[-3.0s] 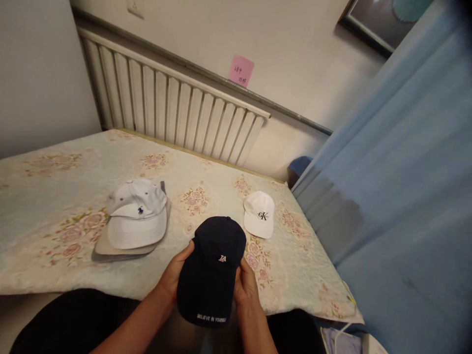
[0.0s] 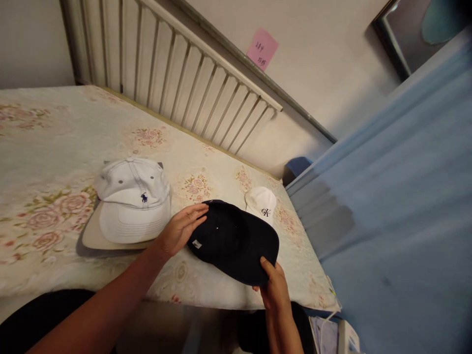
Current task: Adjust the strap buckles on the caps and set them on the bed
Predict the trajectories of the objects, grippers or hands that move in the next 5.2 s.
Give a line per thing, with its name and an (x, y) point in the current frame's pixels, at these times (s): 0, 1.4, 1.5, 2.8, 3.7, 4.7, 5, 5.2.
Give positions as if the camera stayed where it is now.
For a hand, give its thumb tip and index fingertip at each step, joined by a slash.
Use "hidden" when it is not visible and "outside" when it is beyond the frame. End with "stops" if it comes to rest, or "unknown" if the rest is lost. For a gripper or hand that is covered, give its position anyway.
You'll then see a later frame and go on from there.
navy baseball cap with white lettering: (232, 242) (223, 258) (223, 259) (229, 258) (232, 244) (246, 271) (248, 283) (247, 284)
left hand: (200, 212)/(206, 207) (201, 231)/(199, 236) (202, 232)/(202, 236) (205, 254)/(204, 256) (213, 229)/(225, 233) (235, 285)/(241, 265) (230, 280)/(234, 262) (226, 269)/(230, 253)
right hand: (261, 255)/(259, 262) (260, 260)/(255, 253) (260, 259)/(255, 253) (264, 259)/(259, 252) (259, 259)/(253, 247) (279, 284)/(269, 279) (277, 297)/(265, 278) (276, 298)/(265, 278)

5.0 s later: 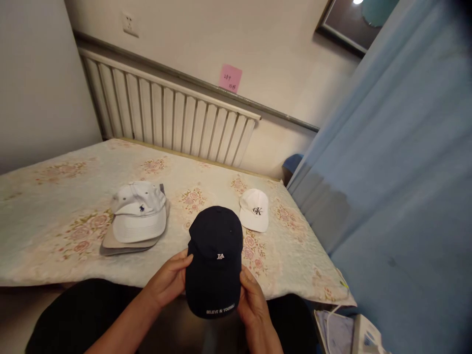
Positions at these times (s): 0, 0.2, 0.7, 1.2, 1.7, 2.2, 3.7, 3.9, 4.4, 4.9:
navy baseball cap with white lettering: (215, 262) (215, 263) (215, 263) (209, 258) (212, 258) (203, 274) (199, 281) (197, 284) (198, 283) (205, 281)
left hand: (196, 258)/(204, 247) (196, 252)/(202, 241) (202, 244)/(217, 246) (203, 233)/(212, 234) (206, 230)/(215, 235) (202, 247)/(203, 241) (193, 258)/(194, 252) (193, 254)/(193, 251) (194, 261)/(194, 263) (200, 285)/(200, 289)
right hand: (240, 271)/(235, 259) (240, 272)/(235, 260) (236, 275)/(230, 270) (220, 299)/(221, 269) (224, 288)/(218, 273) (230, 288)/(227, 272) (227, 293)/(222, 294) (226, 297)/(222, 295) (225, 297)/(223, 288) (227, 295)/(224, 279)

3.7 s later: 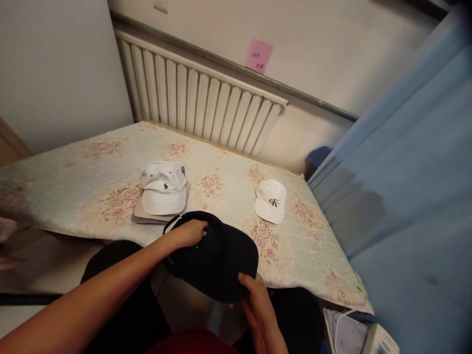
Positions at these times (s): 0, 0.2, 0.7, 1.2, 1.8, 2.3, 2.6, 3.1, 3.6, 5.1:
navy baseball cap with white lettering: (213, 257) (211, 259) (212, 259) (219, 258) (215, 257) (217, 254) (221, 251) (221, 254) (226, 247) (229, 234)
left hand: (208, 236)/(210, 231) (209, 233)/(209, 230) (209, 239)/(209, 241) (213, 260)/(213, 264) (203, 233)/(203, 235) (203, 225)/(203, 224) (211, 238)/(214, 238) (216, 226)/(215, 230) (226, 226)/(223, 229) (210, 235)/(218, 223)
right hand: (239, 272)/(234, 272) (237, 275)/(233, 273) (237, 275)/(234, 267) (239, 274)/(236, 259) unknown

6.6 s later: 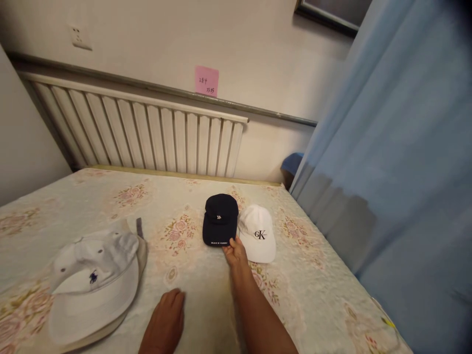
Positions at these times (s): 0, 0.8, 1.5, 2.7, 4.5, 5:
navy baseball cap with white lettering: (221, 220) (221, 229) (221, 230) (221, 236) stops
left hand: (178, 308)/(187, 297) (179, 306)/(186, 301) (179, 306)/(187, 301) (177, 310)/(184, 307) (55, 312)/(59, 306) unknown
right hand: (229, 238)/(232, 229) (232, 247)/(235, 244) (233, 248)/(235, 246) (232, 272)/(230, 265) (221, 317)/(213, 313) (221, 317)/(213, 313)

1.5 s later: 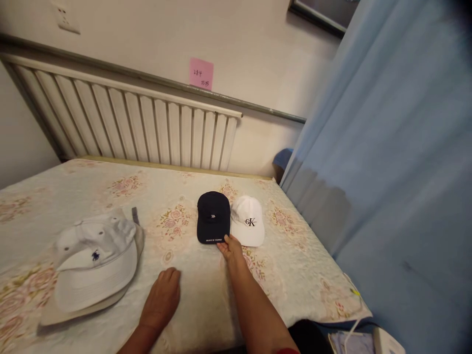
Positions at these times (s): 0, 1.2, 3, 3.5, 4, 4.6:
white baseball cap with polo player logo: (96, 259) (96, 259) (96, 259) (98, 258) (100, 258) (116, 259)
left hand: (175, 283)/(182, 279) (173, 285)/(179, 284) (61, 284)/(63, 280) unknown
right hand: (225, 234)/(227, 232) (223, 254)/(222, 248) (213, 289)/(205, 287) stops

